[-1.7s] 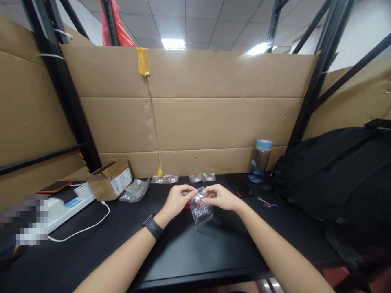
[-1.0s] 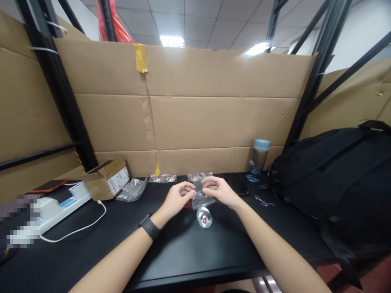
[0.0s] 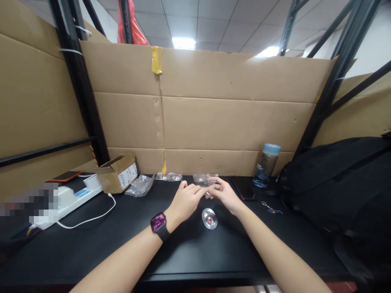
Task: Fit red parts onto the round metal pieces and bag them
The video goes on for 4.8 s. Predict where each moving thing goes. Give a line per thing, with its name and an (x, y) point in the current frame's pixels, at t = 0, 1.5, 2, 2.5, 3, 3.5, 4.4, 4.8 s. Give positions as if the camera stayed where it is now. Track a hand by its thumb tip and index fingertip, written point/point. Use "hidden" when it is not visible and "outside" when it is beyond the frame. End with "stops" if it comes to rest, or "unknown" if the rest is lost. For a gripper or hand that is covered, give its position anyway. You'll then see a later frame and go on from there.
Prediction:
small clear plastic bag: (208, 192) (148, 190) hidden hidden hidden hidden hidden hidden
round metal piece: (210, 218) (213, 210) (212, 194) (209, 195) (229, 190) (229, 192) hidden hidden
round metal piece: (210, 221) (210, 221) (210, 221) (210, 221) (210, 221) (223, 214) (219, 194) (223, 187)
left hand: (201, 194)/(208, 192) (156, 173)/(153, 175) (194, 194)/(197, 196) (198, 199)/(198, 200) (194, 198)/(195, 197) (210, 211)/(208, 215) (205, 196)/(206, 197) (194, 199)/(200, 198)
right hand: (208, 190)/(207, 181) (214, 223)/(205, 212) (212, 204)/(206, 194) (211, 203)/(204, 192) (228, 197)/(226, 189) (228, 195)/(227, 193) (206, 206)/(204, 191) (212, 195)/(212, 187)

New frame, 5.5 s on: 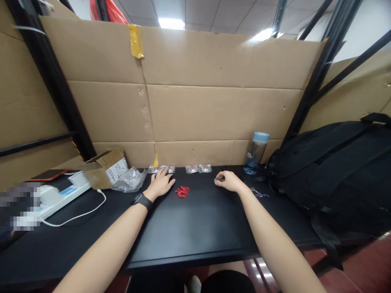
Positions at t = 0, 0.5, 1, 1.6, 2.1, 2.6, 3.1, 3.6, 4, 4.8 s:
small clear plastic bag: (169, 169) (171, 170) (171, 172) (192, 183) (200, 197) (200, 181) (195, 186) (191, 188) (195, 180) (136, 162)
round metal piece: hidden hidden hidden (192, 175) (200, 197) (199, 201) stops
round metal piece: hidden hidden hidden (192, 176) (199, 198) (197, 201) stops
left hand: (174, 179)/(174, 175) (176, 181)/(176, 174) (172, 176)/(173, 173) (186, 172)/(190, 172) (198, 184)/(202, 183) (196, 180)/(195, 174) (193, 182)/(192, 182) (192, 188)/(192, 178) (196, 192)/(197, 182) (136, 163)/(137, 165)
right hand: (216, 183)/(216, 180) (217, 183)/(217, 180) (217, 183)/(216, 179) (196, 183)/(195, 173) (203, 186)/(201, 188) (208, 170)/(206, 171) (202, 185)/(200, 175) (199, 185)/(198, 176) (199, 179)/(203, 175) (202, 176)/(203, 168)

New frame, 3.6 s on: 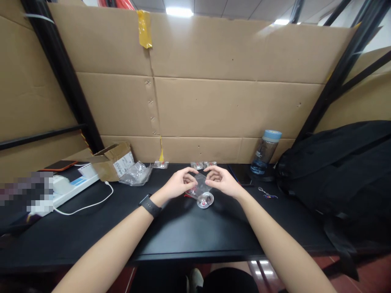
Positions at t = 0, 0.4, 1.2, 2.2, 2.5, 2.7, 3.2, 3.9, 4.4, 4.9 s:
small clear plastic bag: (199, 186) (203, 178) (143, 156) hidden hidden hidden hidden hidden hidden hidden
round metal piece: (206, 199) (206, 199) (206, 199) (208, 196) (201, 181) (202, 178) (204, 180) (226, 177) hidden hidden
round metal piece: (203, 202) (203, 202) (203, 202) (203, 202) (203, 202) (203, 202) (203, 202) (203, 202) (207, 199) (204, 191)
left hand: (199, 185)/(199, 175) (203, 189)/(204, 179) (143, 158)/(143, 159) (189, 183)/(191, 182) (192, 182)/(194, 183) (200, 181)/(200, 184) (196, 182)/(197, 184) (191, 194)/(196, 178) (193, 188)/(196, 183) (203, 194)/(202, 197)
right hand: (206, 183)/(204, 173) (206, 177)/(209, 173) (209, 174)/(210, 166) (206, 211)/(197, 197) (200, 190)/(198, 176) (200, 187)/(201, 171) (203, 190)/(201, 173) (225, 182)/(224, 177) (215, 206)/(206, 192) (204, 195)/(203, 194)

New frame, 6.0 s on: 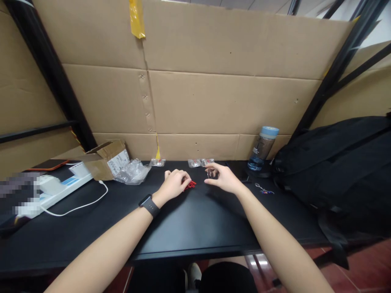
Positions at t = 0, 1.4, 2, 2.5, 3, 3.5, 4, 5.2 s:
small clear plastic bag: (158, 163) (158, 163) (158, 163) (166, 167) (170, 165) (209, 197) (207, 186) (204, 165)
round metal piece: (212, 173) (223, 172) hidden hidden hidden hidden hidden hidden
round metal piece: hidden hidden hidden hidden hidden (204, 192) (204, 194) (210, 198)
left hand: (190, 178)/(189, 182) (174, 177)/(185, 171) (170, 171)/(170, 162) (167, 172)/(169, 164) (167, 164)/(169, 162) (201, 182)/(200, 184) (202, 183)/(203, 176) (194, 174)/(197, 164)
right hand: (206, 181)/(205, 169) (219, 176)/(218, 170) (218, 176)/(217, 170) (217, 176)/(216, 170) (214, 175)/(213, 169) (204, 183)/(205, 183) (207, 176)/(209, 177) (209, 169)/(210, 164)

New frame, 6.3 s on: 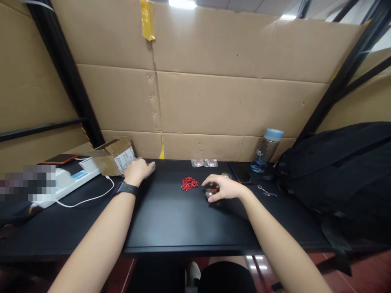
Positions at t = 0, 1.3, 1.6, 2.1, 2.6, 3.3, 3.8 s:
round metal piece: (211, 193) (208, 179) (207, 178) (208, 176) (210, 172) (227, 175) hidden
left hand: (155, 162)/(146, 167) (202, 182)/(203, 184) (200, 182)/(201, 182) (203, 179)/(204, 177) (196, 177)/(198, 177) (208, 192)/(217, 190) (213, 200)/(211, 203)
right hand: (210, 200)/(203, 186) (202, 189)/(200, 176) (201, 187)/(199, 174) (202, 185)/(201, 168) (207, 179)/(206, 165) (224, 177)/(221, 174) (217, 179)/(214, 173)

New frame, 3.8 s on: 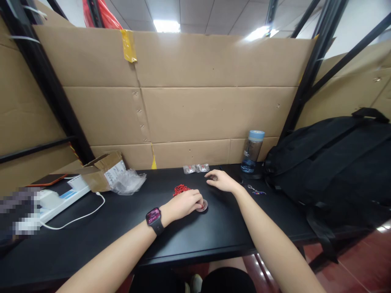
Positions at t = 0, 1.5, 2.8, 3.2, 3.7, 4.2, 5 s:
small clear plastic bag: (202, 168) (202, 168) (192, 177) (203, 167) (191, 182) (159, 169) hidden
round metal piece: hidden hidden (194, 176) (204, 168) (195, 174) (187, 178) (186, 185)
round metal piece: hidden hidden (194, 178) (204, 170) (195, 179) (186, 189) (186, 189)
left hand: (203, 205)/(202, 208) (180, 182)/(181, 185) (190, 185)/(193, 183) (184, 179)/(184, 180) (185, 178)/(183, 168) (155, 168)/(154, 159) (184, 177)/(187, 177)
right hand: (208, 184)/(205, 178) (205, 180)/(203, 173) (195, 172)/(194, 174) (205, 158)/(204, 162) (193, 165)/(193, 170) (195, 180)/(186, 174) (188, 181)/(187, 172)

